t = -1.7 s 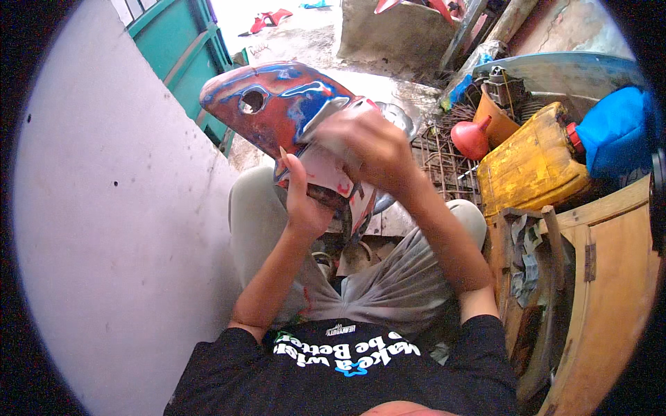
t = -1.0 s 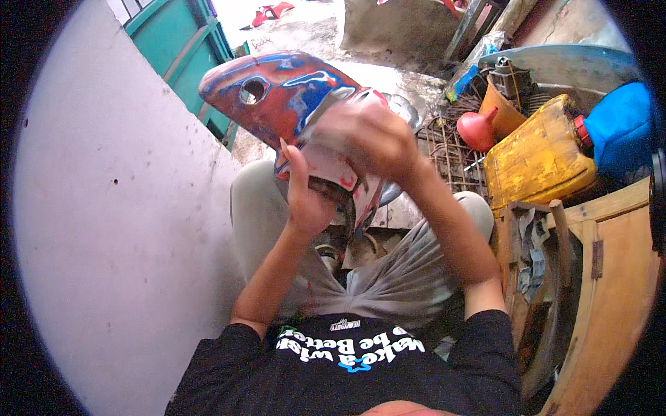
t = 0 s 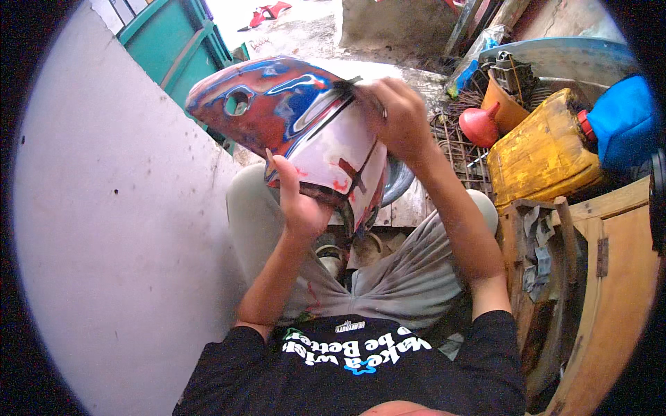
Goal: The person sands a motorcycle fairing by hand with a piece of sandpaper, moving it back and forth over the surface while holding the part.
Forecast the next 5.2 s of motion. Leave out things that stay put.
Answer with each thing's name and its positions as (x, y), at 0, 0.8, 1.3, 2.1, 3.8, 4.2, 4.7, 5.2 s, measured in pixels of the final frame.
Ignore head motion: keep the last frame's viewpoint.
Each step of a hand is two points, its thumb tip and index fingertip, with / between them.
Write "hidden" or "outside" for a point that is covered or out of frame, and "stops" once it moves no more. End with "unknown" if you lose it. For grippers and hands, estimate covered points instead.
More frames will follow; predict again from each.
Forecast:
red, blue and white motorcycle fairing: (300, 122) (289, 125) (298, 124) (296, 122) (289, 122) (286, 124) (296, 126) (297, 124)
piece of sandpaper: (355, 89) (312, 122) (360, 91) (317, 128) (303, 143) (302, 145) (333, 101) (354, 90)
right hand: (361, 104)/(355, 90) (329, 146)/(315, 130) (362, 109)/(358, 96) (335, 144)/(319, 132) (331, 142)/(319, 130) (333, 145)/(323, 133) (343, 129)/(330, 113) (359, 113)/(355, 101)

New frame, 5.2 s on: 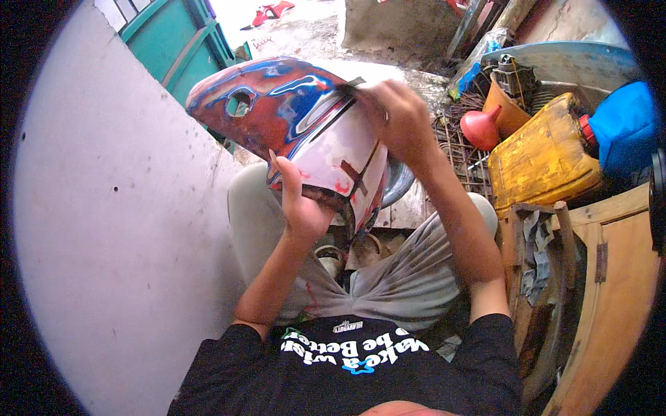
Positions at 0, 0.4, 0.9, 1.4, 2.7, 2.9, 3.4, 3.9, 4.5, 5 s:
red, blue and white motorcycle fairing: (300, 124) (299, 127) (304, 120) (290, 126) (290, 125) (290, 127) (300, 121) (295, 121) (282, 125) (276, 130)
piece of sandpaper: (357, 90) (350, 91) (352, 91) (304, 139) (305, 143) (314, 115) (353, 94) (320, 111) (381, 99) (358, 103)
left hand: (265, 159)/(327, 138) (268, 161)/(328, 131) (263, 159)/(325, 130) (255, 164)/(316, 132) (263, 160)/(326, 131) (255, 163)/(318, 132) (268, 158)/(324, 129) (254, 164)/(318, 137) (238, 152)/(288, 126) (230, 169)/(283, 137)
right hand: (362, 114)/(358, 102) (346, 126)/(338, 116) (355, 116)/(348, 104) (331, 142)/(320, 130) (338, 136)/(326, 125) (333, 140)/(320, 129) (352, 117)/(343, 106) (342, 125)/(336, 112) (380, 89)/(378, 90) (359, 159)/(362, 158)

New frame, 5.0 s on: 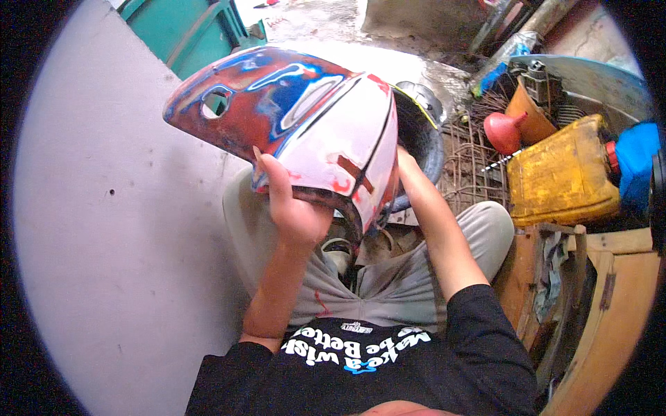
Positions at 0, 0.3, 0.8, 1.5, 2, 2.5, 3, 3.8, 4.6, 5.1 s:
red, blue and white motorcycle fairing: (302, 116) (301, 113) (287, 116) (303, 109) (324, 102) (316, 106) (322, 102) (287, 133) (305, 148) (304, 146)
piece of sandpaper: (389, 93) (370, 96) (319, 109) (349, 81) (368, 86) (373, 77) (363, 89) (305, 157) (359, 100) (327, 148)
left hand: (245, 160)/(307, 125) (251, 153)/(315, 122) (270, 137)/(334, 105) (277, 139)/(337, 110) (296, 130)/(359, 106) (287, 136)/(350, 114) (269, 135)/(332, 104) (245, 131)/(297, 111) (257, 139)/(290, 113) (251, 141)/(294, 116)
right hand: (377, 149)/(380, 148) (381, 124)/(385, 120) (347, 127)/(319, 98) (359, 121)/(338, 85) (370, 114)/(357, 84) (375, 110)/(363, 82) (365, 132)/(350, 94) (342, 161)/(310, 141) (365, 129)/(345, 109) (352, 156)/(332, 138)

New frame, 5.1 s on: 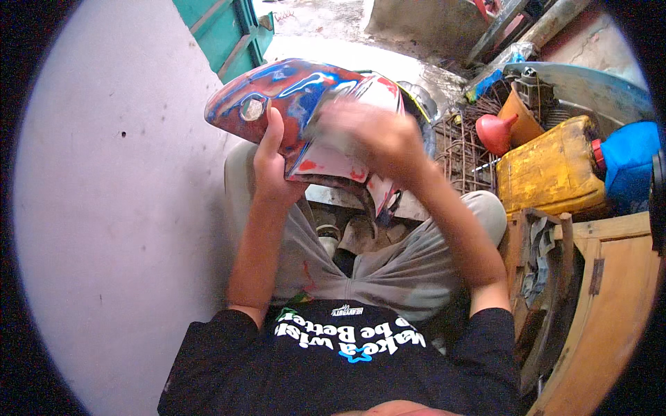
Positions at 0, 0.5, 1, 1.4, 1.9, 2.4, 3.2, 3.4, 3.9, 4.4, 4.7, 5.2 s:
piece of sandpaper: (329, 125) (311, 144) (409, 74) (360, 101) (349, 118) (318, 142) (366, 91) (338, 120) (308, 155) (402, 79) (407, 75) (353, 105)
right hand: (351, 134)/(335, 116) (341, 151)/(320, 133) (397, 81)/(394, 65) (380, 118)/(375, 106) (367, 128)/(346, 108) (354, 141)/(335, 119) (366, 120)/(351, 98) (362, 129)/(346, 110) (343, 154)/(323, 137) (413, 66)/(397, 67) (404, 73)/(400, 65) (364, 128)/(348, 98)

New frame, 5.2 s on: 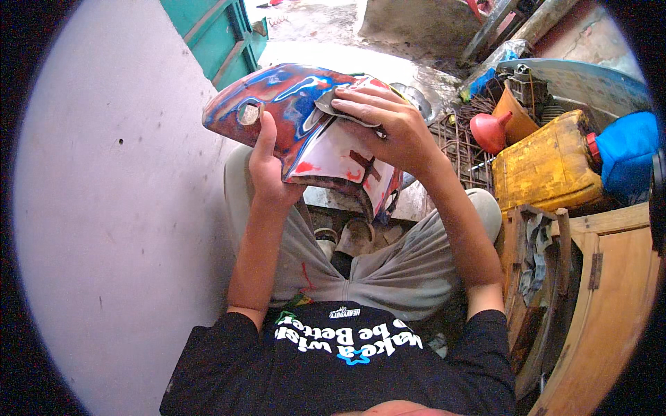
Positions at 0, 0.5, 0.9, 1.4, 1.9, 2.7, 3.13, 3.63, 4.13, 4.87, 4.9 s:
piece of sandpaper: (341, 107) (318, 149) (310, 154) (336, 119) (350, 101) (305, 153) (331, 122) (320, 133) (360, 91) (349, 109) (329, 130)
left hand: (257, 116)/(291, 97) (256, 121)/(293, 98) (255, 119)/(299, 99) (255, 121)/(293, 101) (255, 120)/(292, 99) (255, 121)/(290, 100) (254, 121)/(293, 100) (256, 123)/(292, 102) (257, 121)/(293, 104) (263, 125)/(299, 108) (263, 125)/(298, 107)
right hand: (353, 129)/(336, 100) (340, 152)/(321, 134) (337, 150)/(324, 134) (345, 137)/(333, 119) (359, 121)/(348, 103) (336, 157)/(320, 143) (353, 135)/(336, 117) (345, 143)/(328, 126) (367, 107)/(358, 89) (361, 130)/(347, 111) (349, 146)/(332, 129)

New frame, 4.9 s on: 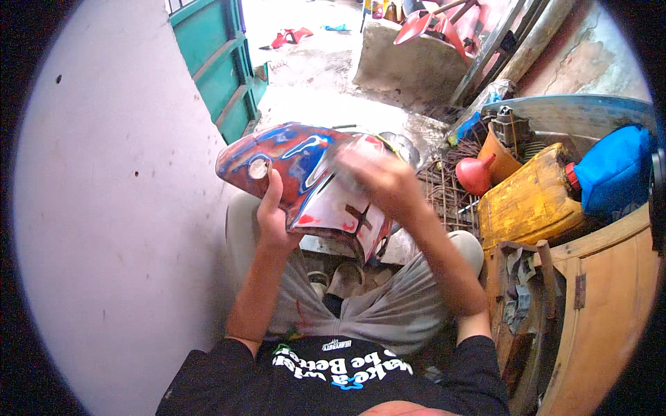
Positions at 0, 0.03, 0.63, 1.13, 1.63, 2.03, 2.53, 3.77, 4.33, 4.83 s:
red, blue and white motorcycle fairing: (310, 180) (306, 180) (311, 179) (303, 178) (300, 170) (301, 172) (303, 180) (309, 179) stops
piece of sandpaper: (342, 161) (324, 180) (346, 152) (320, 176) (306, 195) (310, 191) (324, 167) (354, 134) (361, 138) (330, 168)
right hand: (353, 181)/(340, 163) (341, 195)/(326, 180) (337, 191)/(323, 175) (346, 184)/(332, 168) (331, 206)/(315, 191) (349, 177)/(338, 159) (340, 189)/(327, 172) (345, 187)/(339, 146) (352, 185)/(344, 143) (348, 187)/(336, 165)

